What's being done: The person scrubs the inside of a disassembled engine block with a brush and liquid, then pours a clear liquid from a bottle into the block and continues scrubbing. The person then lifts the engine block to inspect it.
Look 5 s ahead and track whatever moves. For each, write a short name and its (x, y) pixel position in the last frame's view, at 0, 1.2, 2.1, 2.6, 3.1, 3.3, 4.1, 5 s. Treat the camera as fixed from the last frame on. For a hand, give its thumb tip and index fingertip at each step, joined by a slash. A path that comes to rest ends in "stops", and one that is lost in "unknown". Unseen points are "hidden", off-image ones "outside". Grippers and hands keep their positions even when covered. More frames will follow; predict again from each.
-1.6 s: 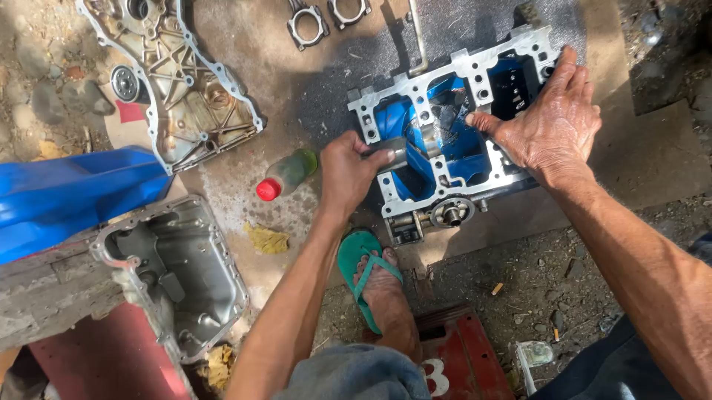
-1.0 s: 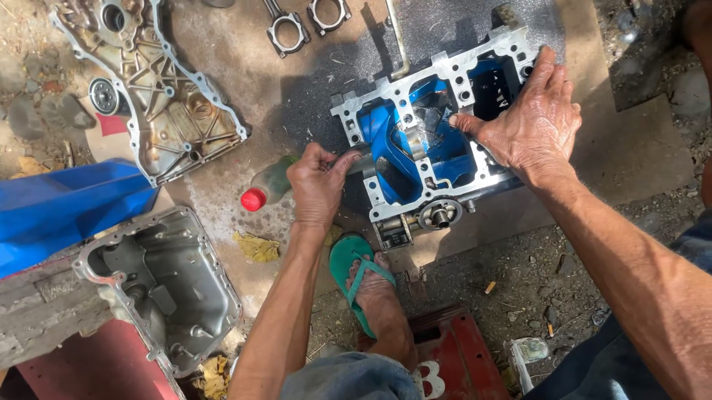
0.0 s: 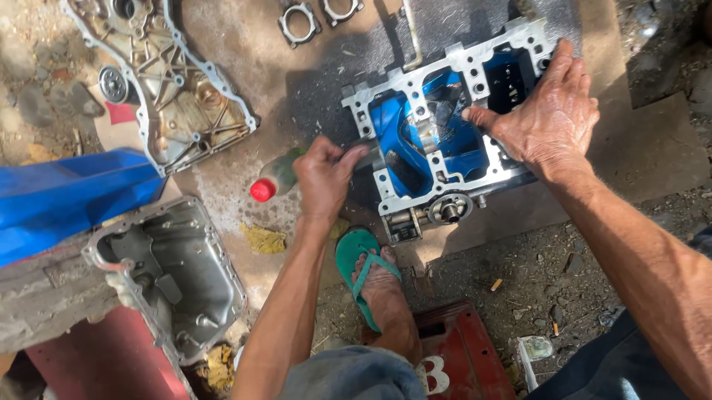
dark gray piece of sandpaper: (368, 156) (387, 157) (373, 163) (375, 158) (349, 164) (351, 163) (429, 124) (420, 124)
left hand: (363, 148)/(341, 163) (387, 162)/(360, 164) (367, 153)/(349, 165) (371, 149)/(354, 164) (355, 172)/(335, 176) (334, 173)/(330, 168) (393, 150)/(376, 56) (386, 137)/(376, 62)
right hand: (467, 109)/(569, 40) (469, 112)/(568, 40) (472, 113)/(573, 41) (472, 111)/(572, 41) (481, 114)/(586, 43) (501, 88)/(588, 35) (440, 121)/(457, 115) (422, 113)/(448, 108)

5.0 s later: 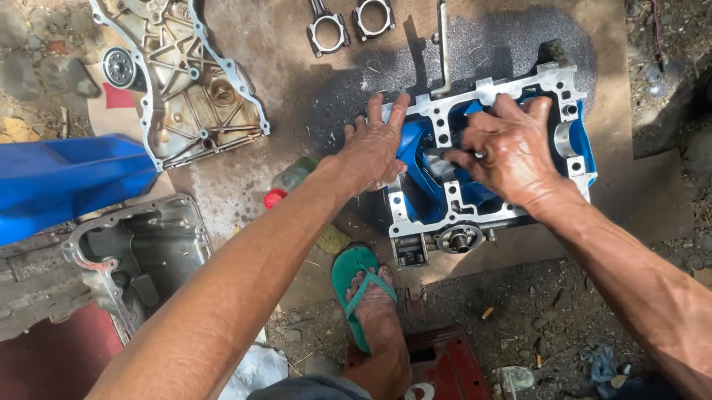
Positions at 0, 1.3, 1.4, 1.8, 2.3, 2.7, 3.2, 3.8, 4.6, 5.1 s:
dark gray piece of sandpaper: (442, 162) (426, 163) (431, 161) (452, 162) (460, 164) (453, 163) (442, 163) (437, 165) (431, 169) (453, 160)
right hand: (445, 151)/(472, 151) (424, 153)/(454, 157) (449, 150)/(471, 157) (457, 144)/(489, 149) (470, 170)/(485, 165) (460, 165)/(469, 162) (448, 161)/(462, 167) (446, 168)/(451, 172) (444, 167)/(446, 174) (474, 169)/(466, 166)

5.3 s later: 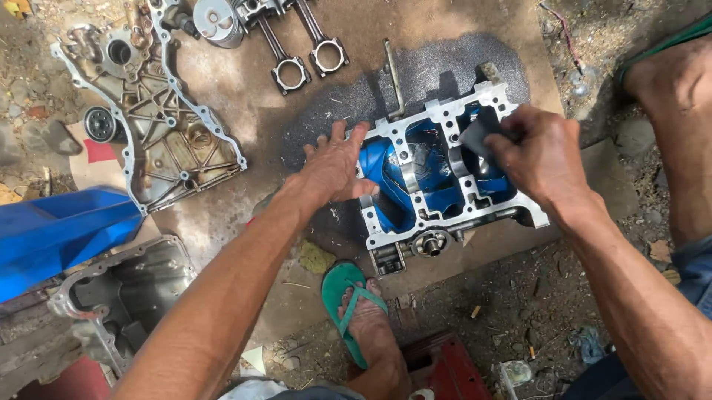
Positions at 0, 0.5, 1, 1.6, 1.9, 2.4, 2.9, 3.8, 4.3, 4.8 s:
dark gray piece of sandpaper: (479, 137) (395, 129) (394, 152) (386, 135) (394, 146) (391, 112) (374, 136) (377, 132) (356, 150) (354, 136)
left hand: (370, 194)/(370, 124) (370, 180)/(360, 123) (367, 176)/(355, 119) (368, 175)/(358, 121) (367, 175)/(353, 118) (368, 179)/(355, 121) (378, 194)/(351, 167) (389, 182)/(346, 134) (389, 184)/(359, 138) (388, 185)/(361, 140)
right hand: (495, 140)/(499, 139) (405, 132)/(412, 132) (406, 154)/(408, 164) (394, 150)/(383, 139) (399, 151)/(395, 155) (396, 114)/(392, 115) (378, 144)/(379, 146) (385, 137)/(387, 140) (373, 153)/(373, 157) (376, 148)/(372, 145)

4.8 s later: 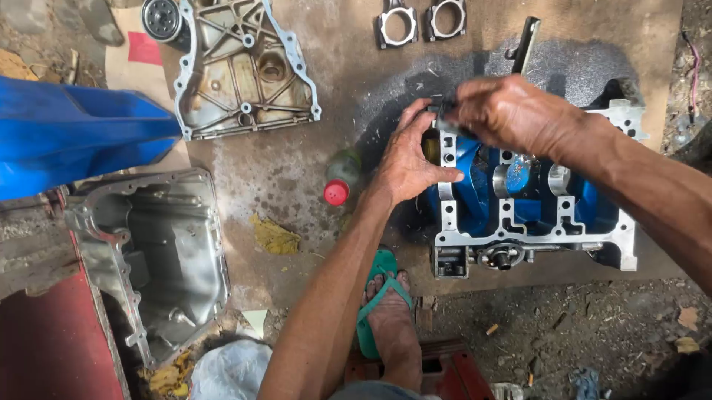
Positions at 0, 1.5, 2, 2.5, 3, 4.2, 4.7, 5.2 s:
dark gray piece of sandpaper: (444, 113) (539, 121) (603, 109) (615, 125) (543, 121) (619, 261) (613, 216) (606, 217)
left hand: (465, 178)/(449, 120) (454, 180)/(442, 126) (454, 182)/(441, 126) (455, 183)/(444, 127) (454, 183)/(444, 125) (461, 175)/(493, 106) (501, 229)/(500, 116) (497, 217)/(493, 112)
right hand: (465, 134)/(461, 129) (553, 114)/(541, 115) (613, 112)/(601, 115) (640, 120)/(633, 111) (560, 115)/(554, 128) (627, 265)/(630, 258) (622, 215)/(620, 206) (611, 215)/(609, 208)

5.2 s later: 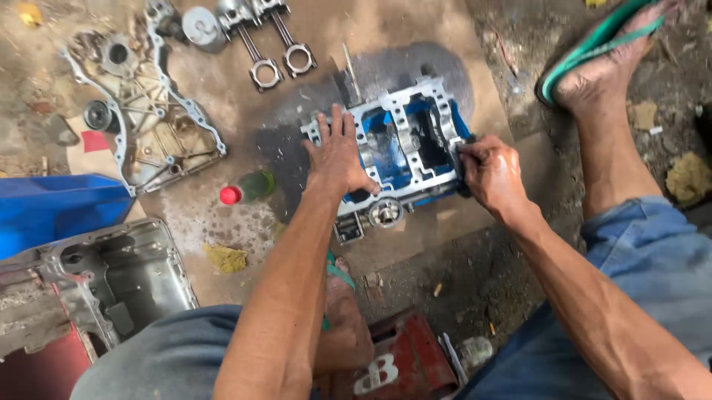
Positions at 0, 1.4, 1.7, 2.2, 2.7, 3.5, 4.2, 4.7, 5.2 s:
dark gray piece of sandpaper: (459, 161) (451, 177) (472, 172) (424, 189) (419, 177) (414, 172) (413, 180) (414, 153) (417, 173)
right hand: (463, 158)/(457, 153) (450, 176)/(447, 171) (477, 170)/(473, 168) (433, 186)/(423, 177) (420, 173)/(418, 171) (417, 160)/(420, 173) (413, 169)/(418, 174) (415, 145)/(421, 150) (415, 168)/(420, 175)

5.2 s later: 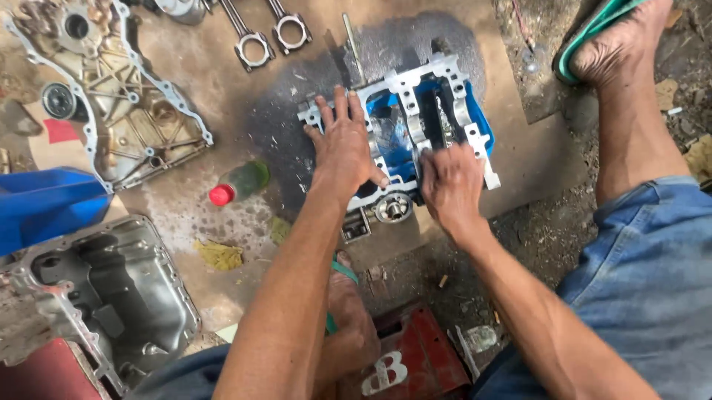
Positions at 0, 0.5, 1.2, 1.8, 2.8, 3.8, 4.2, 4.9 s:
dark gray piece of sandpaper: (425, 161) (482, 182) (488, 175) (477, 147) (485, 175) (417, 185) (423, 177) (413, 192)
left hand: (386, 184)/(352, 97) (388, 183)/(352, 98) (388, 182)/(353, 98) (391, 182)/(354, 97) (390, 178)/(353, 95) (397, 178)/(361, 95) (397, 175)/(360, 92) (362, 127)/(365, 110)
right hand: (423, 155)/(429, 163) (482, 176)/(493, 181) (488, 172)/(493, 172) (479, 142)/(484, 144) (485, 168)/(487, 167) (425, 187)/(425, 203) (430, 179)/(441, 196) (417, 193)/(417, 193)

